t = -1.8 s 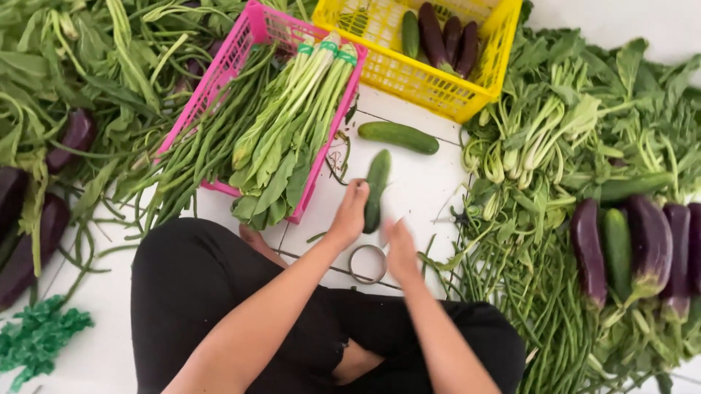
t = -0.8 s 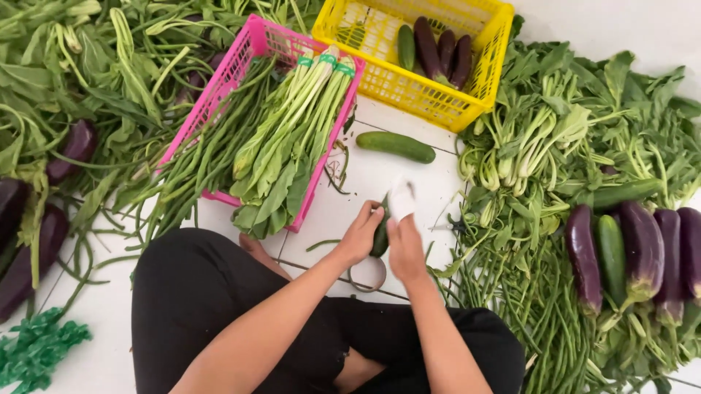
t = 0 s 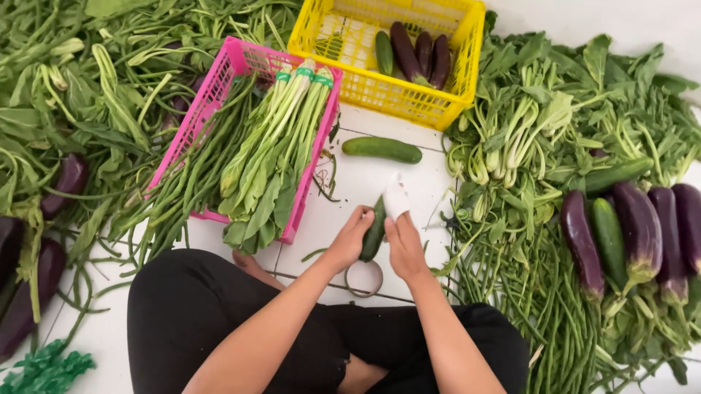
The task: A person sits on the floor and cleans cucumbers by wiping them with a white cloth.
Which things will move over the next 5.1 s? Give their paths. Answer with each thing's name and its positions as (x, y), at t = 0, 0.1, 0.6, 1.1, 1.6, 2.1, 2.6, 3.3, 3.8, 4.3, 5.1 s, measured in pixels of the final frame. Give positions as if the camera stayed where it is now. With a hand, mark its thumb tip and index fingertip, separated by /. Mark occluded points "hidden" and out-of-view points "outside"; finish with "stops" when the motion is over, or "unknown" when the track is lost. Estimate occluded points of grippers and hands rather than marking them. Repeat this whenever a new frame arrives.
dark green cucumber: (375, 227) (367, 222) (380, 230) (377, 215) (382, 224) (373, 217) (377, 224) (376, 213) (364, 232) (372, 212) (362, 200)
white cloth: (395, 198) (379, 206) (400, 192) (398, 186) (391, 196) (385, 205) (392, 204) (397, 209) (379, 200) (370, 217) (369, 213)
left hand: (372, 213)/(380, 215) (361, 211)/(372, 211) (377, 219)/(381, 219) (381, 224)/(377, 201) (388, 238)/(382, 224) (380, 229)/(370, 215) (383, 237)/(374, 223) (373, 217)/(373, 206) (352, 202)/(387, 209) (338, 199)/(373, 205) (348, 199)/(361, 206)
right hand: (388, 220)/(387, 199) (376, 238)/(373, 217) (399, 207)/(395, 186) (393, 216)/(388, 190) (394, 221)/(389, 211) (386, 229)/(385, 205) (388, 216)/(386, 217) (408, 211)/(394, 203) (369, 215)/(365, 185) (360, 244)/(358, 213) (359, 236)/(361, 205)

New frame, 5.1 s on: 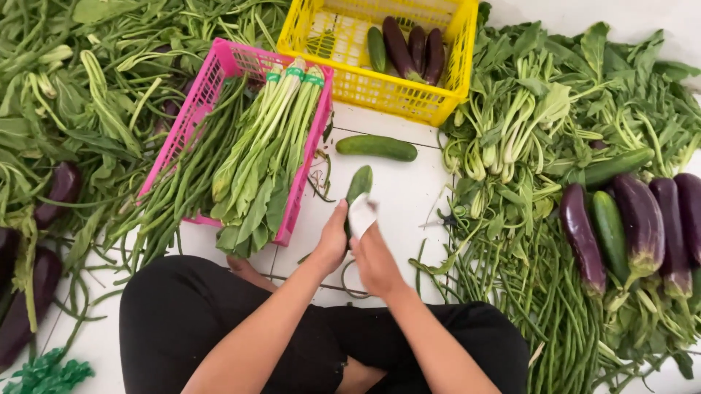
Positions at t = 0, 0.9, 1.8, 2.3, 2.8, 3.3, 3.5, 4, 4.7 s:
dark green cucumber: (356, 201) (356, 209) (367, 217) (367, 219) (381, 230) (386, 244) (371, 238) (371, 232) (350, 203)
white cloth: (361, 214) (368, 217) (388, 199) (388, 205) (383, 216) (402, 217) (385, 204) (385, 197) (399, 257)
left hand: (341, 201)/(355, 207) (344, 204)/(348, 202) (353, 210)/(370, 222) (355, 212)/(369, 226) (363, 218)/(382, 232) (369, 227)/(384, 242) (360, 222)/(376, 236) (364, 217)/(376, 220) (332, 198)/(352, 202)
right hand: (352, 238)/(353, 206) (362, 248)/(360, 222) (390, 216)/(386, 200) (390, 223)/(385, 205) (423, 201)/(396, 201) (449, 196)/(417, 186) (388, 218)/(381, 207) (387, 212)/(379, 205) (408, 226)/(412, 221)

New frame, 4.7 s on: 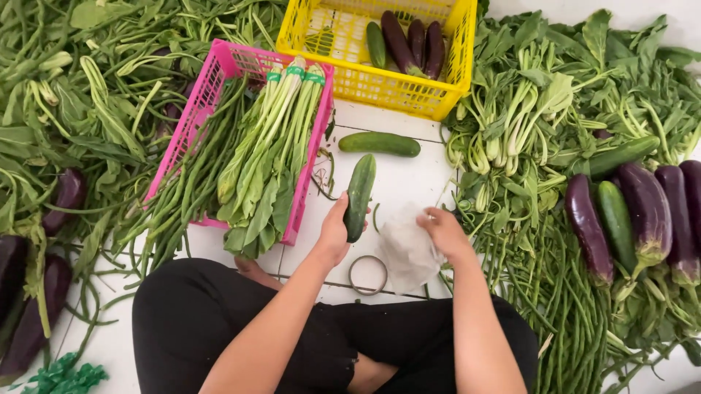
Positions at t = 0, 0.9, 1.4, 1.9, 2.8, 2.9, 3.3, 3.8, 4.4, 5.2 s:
dark green cucumber: (359, 197) (395, 205) (379, 65) (362, 53) (369, 51) stops
white cloth: (410, 250) (409, 251) (409, 251) (409, 251) (409, 251) (409, 251) (417, 254) (407, 249) (418, 260) (421, 259)
left hand: (341, 192)/(361, 196) (363, 238)/(369, 228) (357, 237)/(360, 228) (358, 237)/(360, 227) (372, 238)/(372, 232) (375, 238)/(375, 234) (378, 258)/(385, 255) (353, 264)/(363, 259) (369, 238)/(377, 236) (374, 152)/(387, 132)
right hand: (418, 218)/(422, 213) (394, 210)/(398, 208) (378, 81)/(392, 78) (360, 64)/(374, 58) (420, 148)/(427, 156) (431, 198)/(430, 195) (431, 245)/(430, 241) (423, 243)/(437, 232) (424, 226)/(423, 229) (413, 240)/(415, 239)

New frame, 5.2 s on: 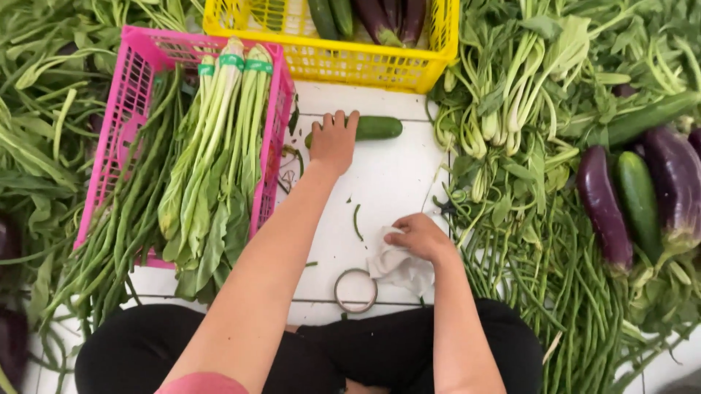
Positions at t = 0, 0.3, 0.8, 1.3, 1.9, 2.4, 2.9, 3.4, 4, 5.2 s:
light green cucumber: (357, 128) (350, 139) (331, 261) (334, 238) (349, 243) (342, 249) (337, 236) stops
white cloth: (401, 260) (403, 260) (394, 240) (391, 241) (361, 253) (339, 282) (325, 294) (338, 278) (330, 275) (341, 263)
left hand: (341, 140)/(354, 115) (340, 157)/(346, 124) (347, 283)/(330, 245) (344, 243)/(339, 224) (337, 240)/(349, 225) (330, 247)/(344, 228) (323, 236)/(340, 221) (321, 236)/(338, 222) (318, 229)/(341, 225) (323, 234)/(341, 224)
right hand: (392, 240)/(395, 236) (395, 233)/(398, 227) (407, 205)/(411, 198) (427, 226)/(425, 219) (352, 278)/(369, 250) (336, 305)/(335, 275) (321, 323)/(318, 281) (339, 306)/(332, 266) (331, 306)/(327, 267) (341, 295)/(340, 257)

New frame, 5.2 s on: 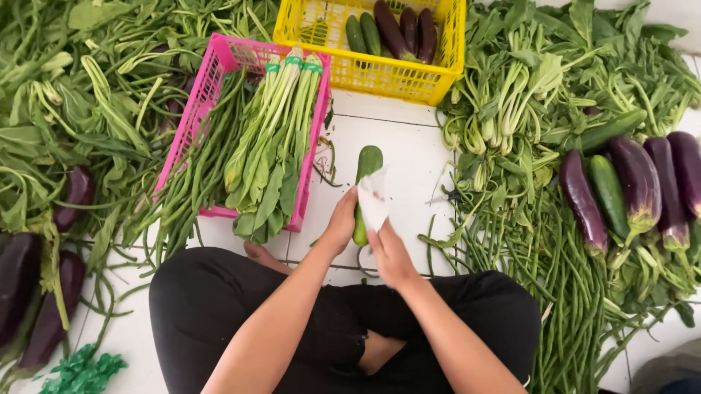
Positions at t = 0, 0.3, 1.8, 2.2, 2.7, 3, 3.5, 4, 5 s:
light green cucumber: (366, 195) (371, 197) (353, 189) (380, 213) (368, 194) (383, 211) (354, 187) (389, 214) (392, 223)
white cloth: (372, 201) (378, 192) (362, 234) (399, 189) (375, 211) (400, 193) (363, 217) (407, 188) (416, 191)
left hand: (355, 188)/(366, 187) (362, 188)/(369, 185) (338, 182)/(350, 184) (380, 200)/(384, 199) (359, 184)/(365, 184) (380, 201)/(385, 199) (341, 179)/(351, 181) (383, 203)/(387, 203) (389, 208)/(390, 215)
right hand: (371, 230)/(369, 203) (372, 216)/(373, 188) (353, 262)/(354, 227) (382, 212)/(392, 182) (359, 236)/(363, 200) (391, 207)/(396, 191) (344, 256)/(351, 214) (438, 179)/(408, 168) (449, 176)/(404, 173)

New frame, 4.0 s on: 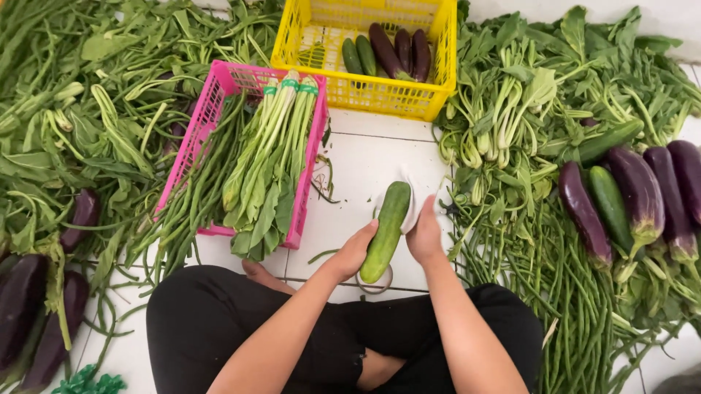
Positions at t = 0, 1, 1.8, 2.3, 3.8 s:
light green cucumber: (387, 231) (391, 240) (376, 238) (374, 239) (384, 230)
white cloth: (405, 206) (414, 208) (384, 192) (383, 200) hidden
left hand: (380, 220)/(385, 220) (386, 226)/(389, 232) (372, 219)/(384, 227) (371, 225)/(379, 214) (385, 242)/(392, 225)
right hand: (435, 196)/(405, 186) (445, 193)/(402, 190) (384, 209)/(378, 188) (382, 217)/(378, 187) (399, 219)/(398, 218)

